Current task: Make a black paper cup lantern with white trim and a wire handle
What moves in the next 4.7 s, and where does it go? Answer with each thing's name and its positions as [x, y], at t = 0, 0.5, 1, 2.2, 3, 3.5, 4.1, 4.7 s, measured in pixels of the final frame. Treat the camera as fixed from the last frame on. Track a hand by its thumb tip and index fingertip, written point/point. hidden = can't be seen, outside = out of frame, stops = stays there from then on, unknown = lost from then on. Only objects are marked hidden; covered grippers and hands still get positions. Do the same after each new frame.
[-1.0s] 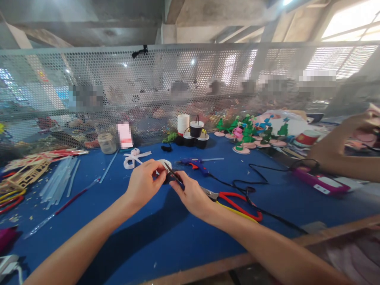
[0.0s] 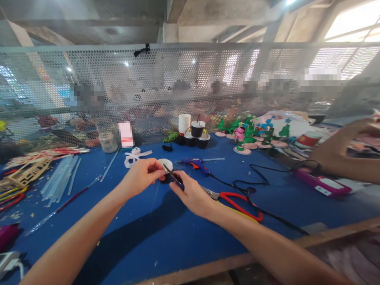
thin pale blue wire: [159, 184] [160, 187] [160, 185] hidden hidden [154, 192] hidden hidden
left hand: [165, 173]/[164, 175] [166, 173]/[163, 175] [166, 174]/[164, 176] [162, 172]/[163, 173] [165, 170]/[162, 174] [166, 176]/[165, 183] [159, 170]/[166, 177] [165, 172]/[165, 178]

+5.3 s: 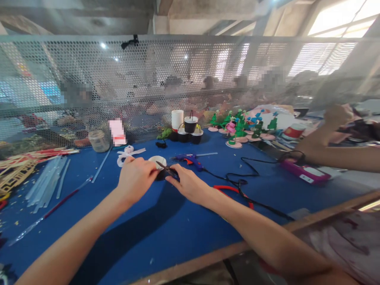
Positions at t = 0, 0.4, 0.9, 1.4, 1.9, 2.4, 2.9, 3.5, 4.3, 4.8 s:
thin pale blue wire: hidden hidden hidden hidden [160, 188] [157, 186] [155, 184] [148, 180] [159, 171] [156, 173]

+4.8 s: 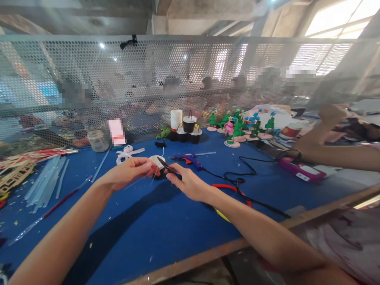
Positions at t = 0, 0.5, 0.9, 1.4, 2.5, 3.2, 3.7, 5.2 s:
thin pale blue wire: [155, 173] [162, 168] [159, 177] [155, 176] [160, 172] [160, 170] [165, 164] [165, 163]
left hand: [155, 165]/[156, 174] [159, 169]/[154, 176] [161, 174]/[155, 181] [156, 170]/[157, 181] [158, 168]/[160, 177] [158, 169]/[159, 177] [159, 169]/[156, 175] [155, 167]/[153, 176]

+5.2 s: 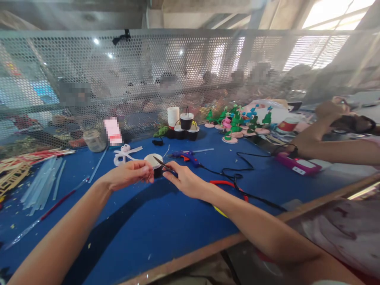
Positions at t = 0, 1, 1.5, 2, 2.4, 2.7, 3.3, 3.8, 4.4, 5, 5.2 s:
left hand: [151, 166]/[150, 175] [156, 169]/[153, 173] [152, 161]/[154, 172] [156, 168]/[152, 173] [157, 172]/[153, 176] [156, 167]/[154, 173] [154, 169]/[153, 172] [155, 170]/[151, 174] [155, 166]/[154, 169] [153, 164]/[151, 174] [158, 168]/[151, 174]

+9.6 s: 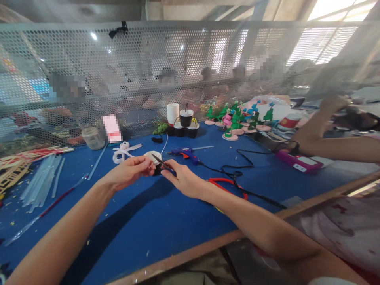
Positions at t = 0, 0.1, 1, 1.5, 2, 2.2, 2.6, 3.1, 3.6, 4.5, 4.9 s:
dark blue-handled pliers: [166, 166] [165, 167] [166, 164] [166, 165] [164, 183] [165, 172] [164, 190] [175, 204] stops
thin pale blue wire: [161, 154] [161, 153] [162, 152] [161, 152] [151, 172] [141, 143] [145, 150] [166, 169] [172, 166] [168, 173] [170, 172]
left hand: [153, 160]/[153, 169] [153, 163]/[153, 171] [153, 163]/[151, 169] [156, 166]/[153, 172] [147, 159]/[153, 155] [133, 148]/[137, 148] [149, 158]/[150, 165] [169, 177]/[169, 185] [171, 185]/[166, 191] [161, 189]/[158, 196] [160, 190]/[163, 196]
right hand: [161, 171]/[160, 169] [161, 172]/[159, 170] [162, 170]/[161, 168] [162, 170]/[161, 168] [160, 185]/[155, 193] [161, 176]/[155, 176] [160, 206]/[160, 182] [169, 159]/[169, 167] [172, 156]/[173, 161] [170, 162]/[173, 167] [169, 161]/[175, 165]

